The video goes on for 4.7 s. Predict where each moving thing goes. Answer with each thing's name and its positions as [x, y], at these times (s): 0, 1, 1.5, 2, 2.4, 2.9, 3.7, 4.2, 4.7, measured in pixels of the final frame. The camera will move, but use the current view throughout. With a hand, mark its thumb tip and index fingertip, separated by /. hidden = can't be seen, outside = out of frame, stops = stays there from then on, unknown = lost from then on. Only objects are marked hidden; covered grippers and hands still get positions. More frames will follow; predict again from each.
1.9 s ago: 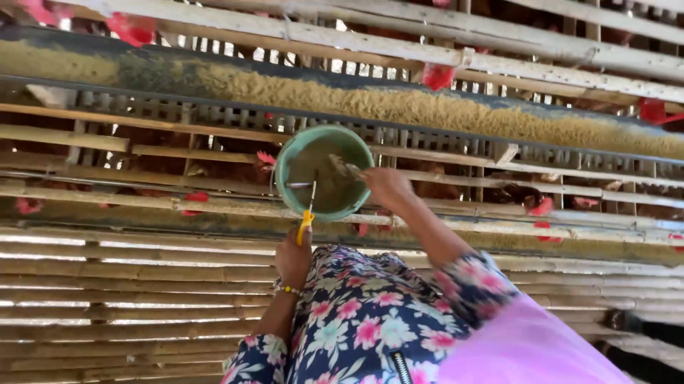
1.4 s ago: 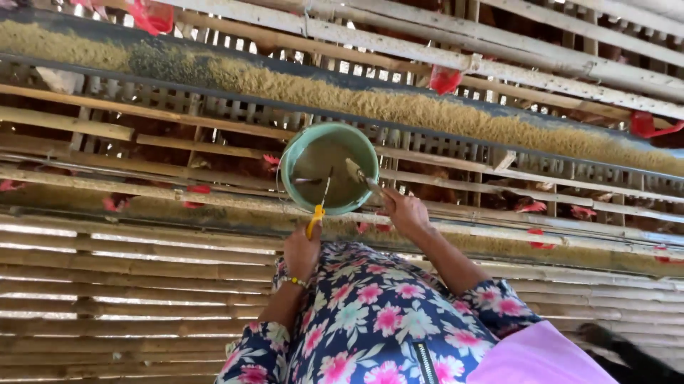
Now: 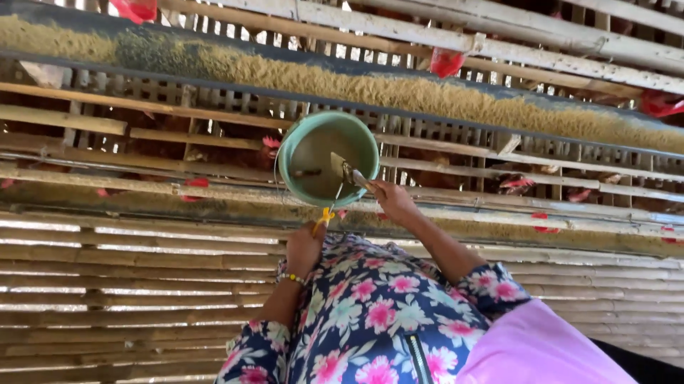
yellow-handled wire roller frame: [326, 215] [326, 211] [322, 208] [326, 208] [323, 205] [325, 204] [328, 203] [340, 213] [343, 216]
paintbrush with orange-tipped handle: [356, 177] [355, 175] [364, 184] [365, 180] [358, 171] [352, 176] [372, 187] [376, 185] [385, 166]
left hand: [326, 223]/[319, 232] [326, 222]/[320, 229] [319, 216]/[323, 227] [322, 217]/[326, 228] [319, 211]/[324, 225] [319, 213]/[324, 226] [326, 210]/[332, 223] [339, 224]/[342, 240] [343, 225]/[346, 239]
right hand: [375, 190]/[370, 183] [374, 194]/[369, 180] [378, 203]/[369, 189] [385, 185]/[386, 189] [376, 187]/[370, 178] [371, 193]/[367, 183] [391, 210]/[386, 196] [397, 213]/[392, 201] [402, 194]/[396, 179]

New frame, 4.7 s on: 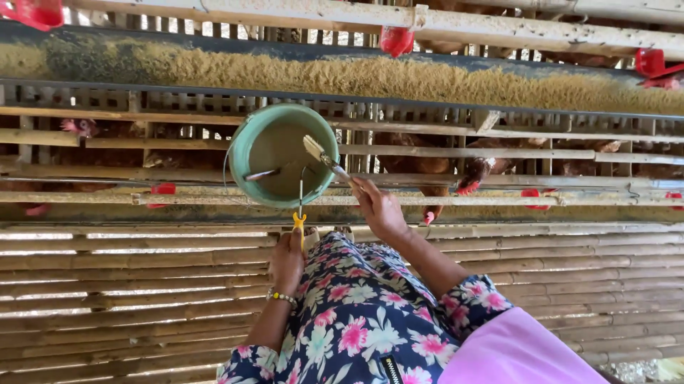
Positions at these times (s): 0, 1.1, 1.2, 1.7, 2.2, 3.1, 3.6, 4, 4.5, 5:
yellow-handled wire roller frame: [299, 220] [297, 217] [298, 216] [308, 218] [311, 217] [315, 215] [314, 210] [340, 211] [350, 208] [350, 207]
paintbrush with orange-tipped handle: [333, 166] [358, 174] [372, 162] [416, 182] [407, 188] [409, 193] [434, 188] [416, 186] [404, 164] [385, 162]
left hand: [298, 230]/[305, 243] [295, 229]/[300, 237] [297, 227]/[300, 235] [308, 229]/[311, 239] [312, 228]/[316, 236] [315, 229]/[318, 234] [316, 224]/[318, 229] [341, 226]/[338, 231] [351, 224]/[346, 226] [351, 222]/[345, 222]
right hand: [353, 195]/[347, 179] [377, 181]/[368, 174] [397, 184]/[392, 172] [418, 196]/[418, 194] [409, 206]/[408, 214] [412, 208]/[413, 212] [441, 199]/[447, 200] [424, 197]/[428, 200] [407, 179]/[404, 184] [387, 178]/[387, 167]

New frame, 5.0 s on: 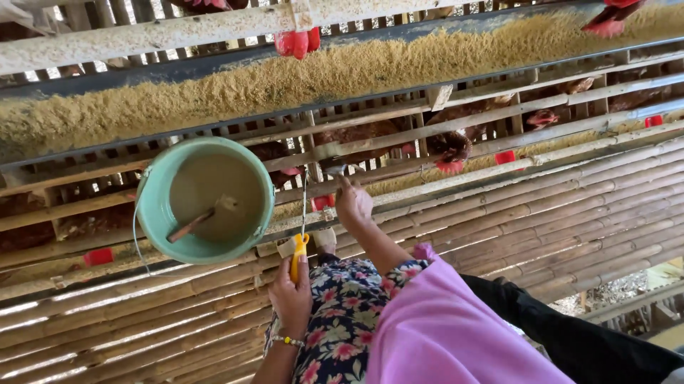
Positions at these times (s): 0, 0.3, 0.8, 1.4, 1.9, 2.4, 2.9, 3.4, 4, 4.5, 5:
yellow-handled wire roller frame: [301, 241] [296, 240] [294, 239] [301, 239] [309, 235] [315, 232] [309, 233] [301, 238] [299, 242] [298, 242] [286, 244]
paintbrush with orange-tipped handle: [337, 169] [376, 153] [386, 157] [345, 175] [381, 168] [381, 154] [380, 146] [379, 150] [330, 171] [358, 162] [364, 159]
left hand: [305, 261]/[301, 258] [300, 258]/[298, 257] [298, 258]/[295, 257] [304, 259]/[302, 256] [312, 255]/[307, 250] [316, 248]/[315, 251] [311, 250]/[310, 251] [304, 254]/[303, 255] [301, 258]/[302, 260] [300, 259]/[300, 260] [287, 260]/[289, 260]
right hand: [342, 187]/[340, 173] [379, 174]/[380, 171] [388, 180]/[386, 169] [352, 197]/[346, 179] [385, 190]/[387, 188] [391, 168]/[390, 175] [390, 161]/[393, 170] [382, 166]/[382, 169] [340, 188]/[335, 176] [363, 185]/[357, 183] [361, 181]/[354, 180]

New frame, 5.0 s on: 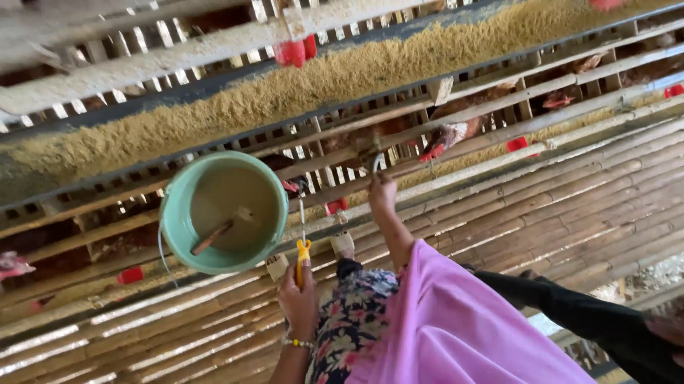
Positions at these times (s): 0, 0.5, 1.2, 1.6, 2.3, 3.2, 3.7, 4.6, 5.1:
yellow-handled wire roller frame: [303, 247] [289, 249] [299, 249] [299, 254] [293, 251] [271, 261] [239, 242] [218, 224] [216, 225]
paintbrush with orange-tipped handle: [373, 159] [335, 183] [383, 181] [357, 200] [402, 177] [314, 214] [336, 202] [294, 232] [309, 215]
left hand: [306, 263]/[308, 264] [290, 267]/[290, 264] [299, 266]/[300, 269] [298, 270]/[299, 272] [292, 272]/[291, 265] [268, 281]/[271, 276] [243, 263]/[226, 257] [205, 252]/[193, 238] [199, 254]/[187, 239]
right hand: [372, 181]/[364, 180] [344, 198]/[337, 191] [390, 201]/[382, 198] [368, 218]/[365, 213] [397, 186]/[403, 177] [321, 226]/[313, 218] [331, 220]/[329, 217] [293, 237]/[291, 230] [305, 223]/[304, 219]

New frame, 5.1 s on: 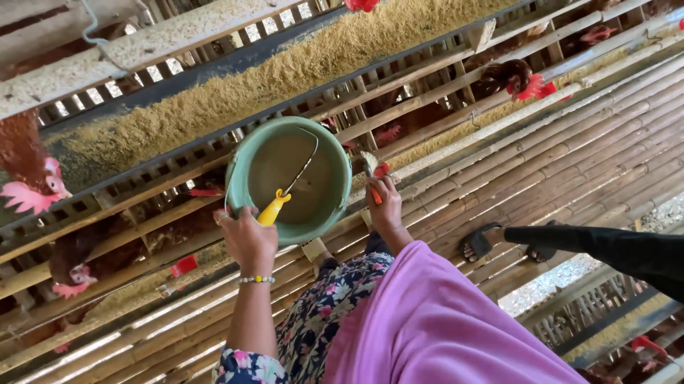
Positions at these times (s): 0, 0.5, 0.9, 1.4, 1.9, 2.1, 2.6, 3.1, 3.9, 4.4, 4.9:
green plastic bucket: [289, 180] [249, 199] [228, 208] stops
yellow-handled wire roller frame: [281, 197] [241, 217] [223, 229] [221, 231] [218, 233] [199, 235] [266, 215] [268, 210] [263, 213] stops
paintbrush with orange-tipped handle: [372, 176] [369, 175] [335, 190] [342, 187] [358, 183] [400, 154] [399, 162] [371, 169] [337, 193] [338, 194] [343, 151]
left hand: [269, 228]/[255, 214] [233, 250]/[218, 233] [221, 261]/[202, 249] [215, 261]/[200, 247] [213, 260]/[200, 256] [211, 253]/[195, 262] [283, 237]/[269, 243] [288, 234]/[271, 238] [279, 239]/[261, 242] stops
right hand: [368, 185]/[367, 181] [361, 191]/[359, 185] [342, 207]/[339, 203] [345, 198]/[339, 191] [374, 186]/[371, 178] [404, 172]/[403, 169] [404, 163]/[403, 166] [370, 168]/[372, 168] [342, 206]/[336, 201] [334, 197]/[335, 193] [338, 168]/[336, 165]

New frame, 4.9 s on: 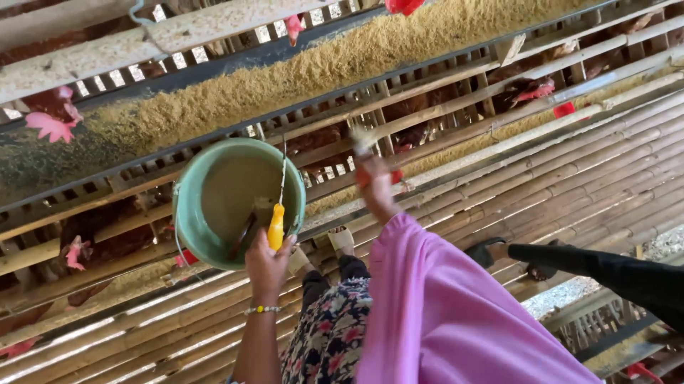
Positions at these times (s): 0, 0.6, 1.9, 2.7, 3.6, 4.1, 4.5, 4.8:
yellow-handled wire roller frame: [279, 210] [276, 210] [277, 209] [275, 214] [276, 214] [284, 206] [328, 182] [325, 185]
paintbrush with orange-tipped handle: [363, 153] [392, 147] [349, 157] [369, 130] [342, 141] [385, 151] [404, 132] [423, 126]
left hand: [298, 238]/[278, 240] [295, 238]/[276, 240] [298, 237]/[276, 236] [296, 241]/[273, 237] [297, 240]/[272, 239] [297, 237]/[280, 231] [325, 217]/[314, 204] [325, 218]/[311, 206]
right hand: [357, 170]/[356, 166] [391, 149]/[389, 155] [341, 174]/[339, 174] [356, 154]/[356, 149] [349, 149]/[350, 150] [385, 163]/[388, 154] [407, 150]/[404, 141] [420, 149]/[417, 142]

